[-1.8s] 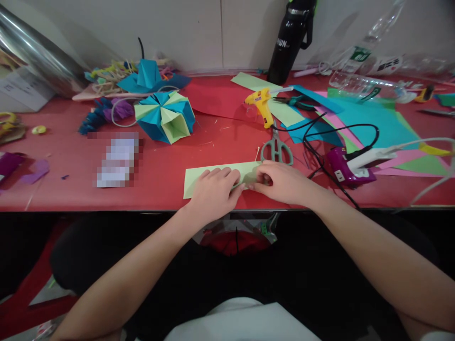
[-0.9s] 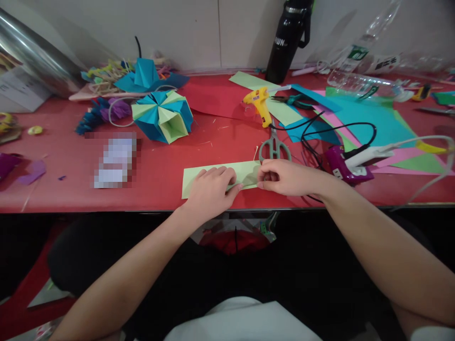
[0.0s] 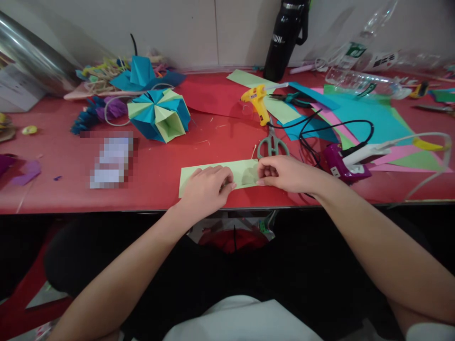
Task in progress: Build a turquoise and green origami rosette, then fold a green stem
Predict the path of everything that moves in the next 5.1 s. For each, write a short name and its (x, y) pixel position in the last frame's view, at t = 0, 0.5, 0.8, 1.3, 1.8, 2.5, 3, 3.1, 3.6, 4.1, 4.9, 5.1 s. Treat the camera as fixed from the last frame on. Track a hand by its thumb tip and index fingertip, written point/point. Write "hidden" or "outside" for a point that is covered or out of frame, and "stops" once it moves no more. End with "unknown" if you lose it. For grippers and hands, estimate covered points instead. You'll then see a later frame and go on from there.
left hand: (232, 184)/(229, 185) (227, 184)/(224, 185) (226, 183)/(223, 184) (230, 220)/(236, 200) (224, 223)/(227, 193) (196, 199)/(200, 196) (207, 197)/(202, 198) (210, 195)/(203, 197) (212, 191)/(206, 196) (209, 191)/(206, 193) (204, 191)/(208, 185) (204, 192)/(207, 186)
right hand: (258, 183)/(262, 181) (259, 181)/(260, 180) (244, 192)/(235, 193) (248, 196)/(235, 191) (247, 195)/(233, 189) (247, 185)/(252, 185) (224, 189)/(229, 191) (224, 190)/(229, 190) (220, 189)/(229, 189) (232, 185)/(229, 185) (257, 175)/(252, 176) (257, 176)/(249, 179)

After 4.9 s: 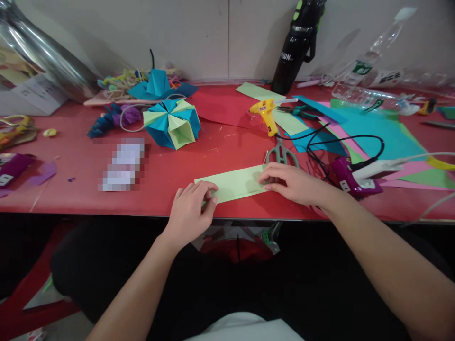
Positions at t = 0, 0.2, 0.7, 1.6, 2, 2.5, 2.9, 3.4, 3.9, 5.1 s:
light green paper strip: (237, 184) (236, 184) (237, 184) (247, 184) (253, 187) stops
left hand: (212, 199)/(216, 193) (212, 199)/(216, 194) (206, 212)/(206, 202) (220, 216)/(221, 210) (219, 210)/(223, 210) (218, 206)/(223, 194) (216, 207)/(223, 196) (217, 224)/(228, 212) (221, 230)/(231, 209) (213, 223)/(220, 216)
right hand: (266, 185)/(261, 186) (266, 186)/(258, 189) (237, 221)/(223, 207) (238, 215)/(236, 207) (239, 213)/(238, 211) (239, 215)/(232, 211) (236, 221)/(231, 214) (240, 218)/(230, 211) (241, 216)/(230, 213) (247, 212)/(235, 209)

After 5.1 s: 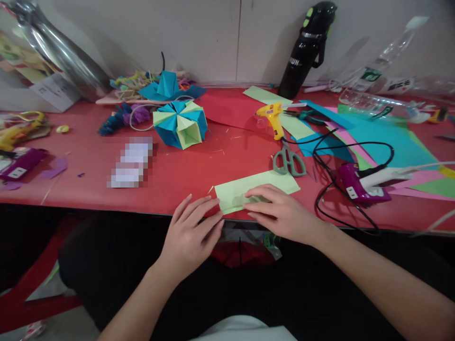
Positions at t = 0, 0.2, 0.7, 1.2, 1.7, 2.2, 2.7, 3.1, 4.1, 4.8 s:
light green paper strip: (256, 189) (258, 190) (259, 189) (249, 187) (243, 183) (242, 184) (242, 182) stops
left hand: (218, 222)/(225, 216) (225, 215)/(227, 213) (227, 208)/(232, 211) (214, 201)/(235, 204) (209, 187)/(220, 192) (207, 195)/(224, 199) (216, 190)/(225, 194) (221, 198)/(225, 198) (213, 193)/(224, 193) (206, 188)/(224, 189)
right hand: (252, 214)/(241, 210) (253, 210)/(245, 211) (253, 208)/(245, 205) (259, 204)/(254, 207) (262, 196)/(258, 197) (267, 193)/(262, 198) (268, 192)/(259, 194) (263, 200)/(260, 201) (273, 196)/(267, 196) (267, 190)/(266, 192)

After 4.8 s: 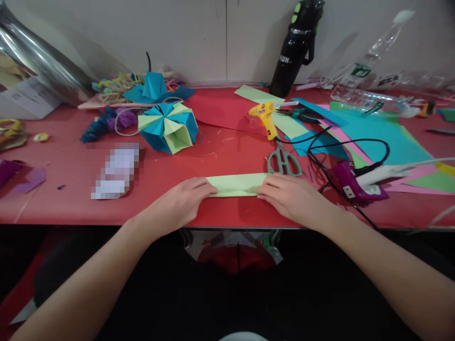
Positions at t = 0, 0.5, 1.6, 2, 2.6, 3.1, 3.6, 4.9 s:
left hand: (198, 196)/(217, 196) (221, 200)/(222, 200) (218, 198)/(230, 199) (216, 197)/(229, 199) (212, 196)/(229, 196) (219, 198)/(228, 199) (223, 195)/(232, 195) (216, 191)/(226, 192)
right hand: (262, 195)/(261, 197) (257, 197)/(258, 200) (250, 198)/(246, 200) (253, 195)/(243, 199) (243, 196)/(245, 200) (244, 195)/(241, 199) (242, 197)/(241, 197) (244, 191)/(242, 193)

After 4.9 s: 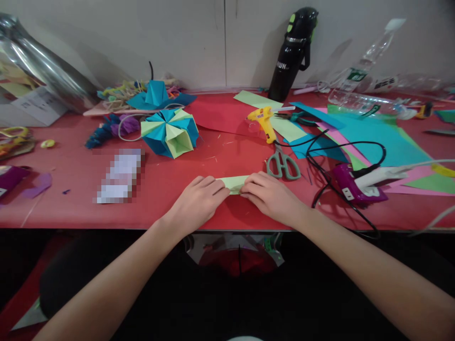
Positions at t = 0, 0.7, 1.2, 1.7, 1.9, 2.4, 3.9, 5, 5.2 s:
light green paper strip: (234, 185) (230, 188) (224, 188) (222, 188) (221, 187) (219, 187) (256, 212) (226, 213) (231, 203)
left hand: (216, 194)/(226, 195) (225, 196)/(226, 197) (225, 195)/(223, 196) (220, 192)/(226, 195) (227, 195)/(229, 194) (220, 192)/(229, 194) (274, 231)/(264, 233) (249, 200)/(245, 204) (242, 190)/(239, 190)
right hand: (244, 194)/(242, 196) (242, 197)/(236, 200) (243, 197)/(240, 198) (243, 197)/(240, 200) (244, 195)/(239, 197) (249, 196)/(243, 194) (265, 215)/(290, 223) (258, 173)/(265, 177) (263, 166)/(269, 169)

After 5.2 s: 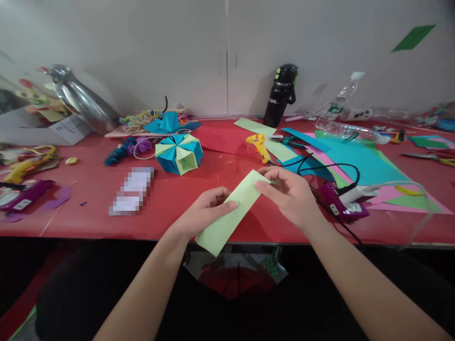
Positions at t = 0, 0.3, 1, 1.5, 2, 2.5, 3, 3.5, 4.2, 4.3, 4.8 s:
light green paper strip: (230, 214) (231, 219) (232, 222) (232, 222) (231, 223) (231, 236) (233, 238) (238, 229) (235, 232) (234, 230) (237, 233)
left hand: (240, 203)/(238, 204) (236, 203)/(236, 196) (232, 197)/(225, 202) (229, 198)/(226, 197) (226, 194)/(217, 190) (229, 201)/(232, 195) (226, 195)/(224, 186) (230, 197)/(226, 185) (228, 197)/(227, 190) (228, 195)/(226, 187) (228, 196)/(227, 185)
right hand: (256, 184)/(262, 186) (255, 187)/(258, 188) (245, 197)/(240, 193) (239, 203)/(234, 201) (242, 196)/(243, 200) (246, 198)/(242, 182) (245, 202)/(239, 182) (247, 195)/(243, 185) (245, 197)/(243, 188) (245, 196)/(243, 188) (250, 196)/(245, 186)

